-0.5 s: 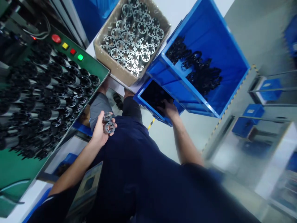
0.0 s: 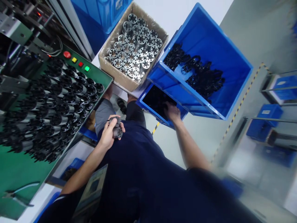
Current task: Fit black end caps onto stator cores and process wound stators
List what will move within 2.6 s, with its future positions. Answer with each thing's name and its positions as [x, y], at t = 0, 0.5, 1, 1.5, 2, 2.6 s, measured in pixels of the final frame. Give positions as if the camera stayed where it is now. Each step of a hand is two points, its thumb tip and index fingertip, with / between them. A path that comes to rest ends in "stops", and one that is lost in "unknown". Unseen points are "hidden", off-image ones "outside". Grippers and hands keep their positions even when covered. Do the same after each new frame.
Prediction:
pair of steel stator cores: [116, 128] [120, 126] [116, 128] [114, 127] [104, 122] [99, 123]
black plastic end caps: hidden [139, 127] [125, 131] [128, 133] [134, 124] [113, 130]
left hand: [118, 117]/[118, 117] [110, 113]/[123, 116] [106, 115]/[119, 109] [105, 115]/[127, 115] [103, 111]/[106, 108] [86, 108]/[103, 106]
right hand: [162, 107]/[164, 103] [135, 127]/[139, 113] [117, 138]/[115, 122] [116, 136]/[114, 125] [130, 122]/[126, 118] [117, 140]/[113, 124]

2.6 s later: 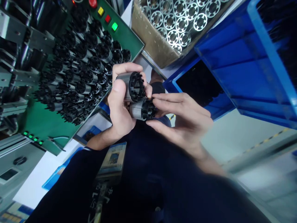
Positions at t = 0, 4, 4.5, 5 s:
pair of steel stator cores: hidden [141, 96] [141, 99] [142, 103]
black pronged end caps: hidden [200, 95] [170, 99] [174, 105]
left hand: [120, 68]/[142, 71] [122, 60]/[156, 70] [118, 72]/[155, 69] [126, 94]/[166, 74]
right hand: [146, 123]/[151, 101] [178, 88]/[187, 68] [153, 89]/[152, 89] [155, 94]/[157, 96]

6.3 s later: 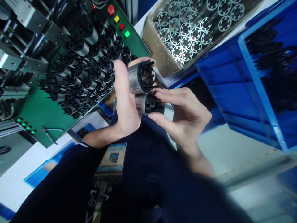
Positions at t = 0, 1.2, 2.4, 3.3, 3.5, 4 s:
pair of steel stator cores: [140, 87] [142, 93] [141, 111] [132, 109] [132, 108] [135, 108]
black pronged end caps: [154, 103] [148, 101] hidden hidden hidden hidden
left hand: [112, 51]/[151, 65] [134, 60]/[152, 77] [140, 93]/[149, 102] [130, 95]/[139, 100] [129, 94]/[138, 100] [132, 93]/[140, 99]
right hand: [147, 113]/[155, 98] [145, 111]/[146, 95] [168, 102]/[164, 100] [187, 114]/[190, 112] [186, 118]/[188, 113] [197, 117]/[196, 113]

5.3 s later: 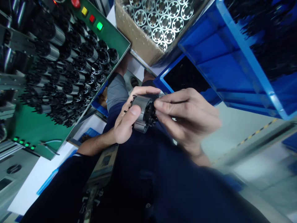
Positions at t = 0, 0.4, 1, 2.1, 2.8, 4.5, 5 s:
pair of steel stator cores: [142, 113] [137, 108] [128, 100] [129, 118] [120, 94] [64, 53] [72, 54]
black plastic end caps: [152, 113] [149, 110] [154, 112] [139, 120] [130, 107] hidden hidden
right hand: [154, 109]/[150, 108] [147, 107]/[146, 105] [158, 98]/[146, 94] [137, 116]/[133, 114] [126, 120]/[131, 103] unknown

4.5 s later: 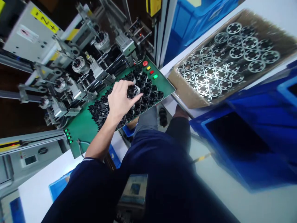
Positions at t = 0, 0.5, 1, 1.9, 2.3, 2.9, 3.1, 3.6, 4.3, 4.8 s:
pair of steel stator cores: hidden hidden hidden hidden [243, 33] [204, 152] [202, 156] [189, 149] [181, 135] [187, 139]
black pronged end caps: hidden hidden hidden outside outside [260, 177] [238, 166] [246, 177] [194, 152] [197, 153]
left hand: [143, 93]/[132, 87] [143, 92]/[133, 84] [170, 82]/[159, 69] [237, 28]/[239, 27] [249, 22]/[266, 11] [212, 122]/[245, 120] [228, 141]/[243, 123] [219, 146]/[220, 138] [159, 105]/[199, 121] [172, 118]/[205, 124]

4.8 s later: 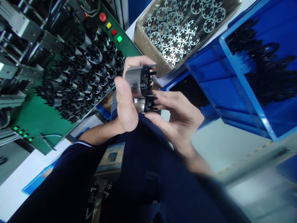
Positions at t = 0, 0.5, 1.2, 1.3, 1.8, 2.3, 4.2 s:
pair of steel stator cores: [138, 89] [139, 88] [148, 85] [153, 89] [139, 107] [133, 106] [149, 114]
black pronged end caps: [150, 103] [145, 97] hidden hidden hidden hidden hidden
left hand: [114, 60]/[155, 68] [120, 58]/[143, 74] [135, 64]/[149, 72] [139, 72]/[144, 74] [134, 89]/[145, 98] [129, 94]/[138, 97] [147, 105]/[163, 97]
right hand: [144, 115]/[152, 96] [143, 108]/[143, 91] [141, 104]/[153, 86] [150, 100]/[159, 86] [157, 106]/[153, 100] [185, 95]/[188, 95] [153, 122]/[163, 104]

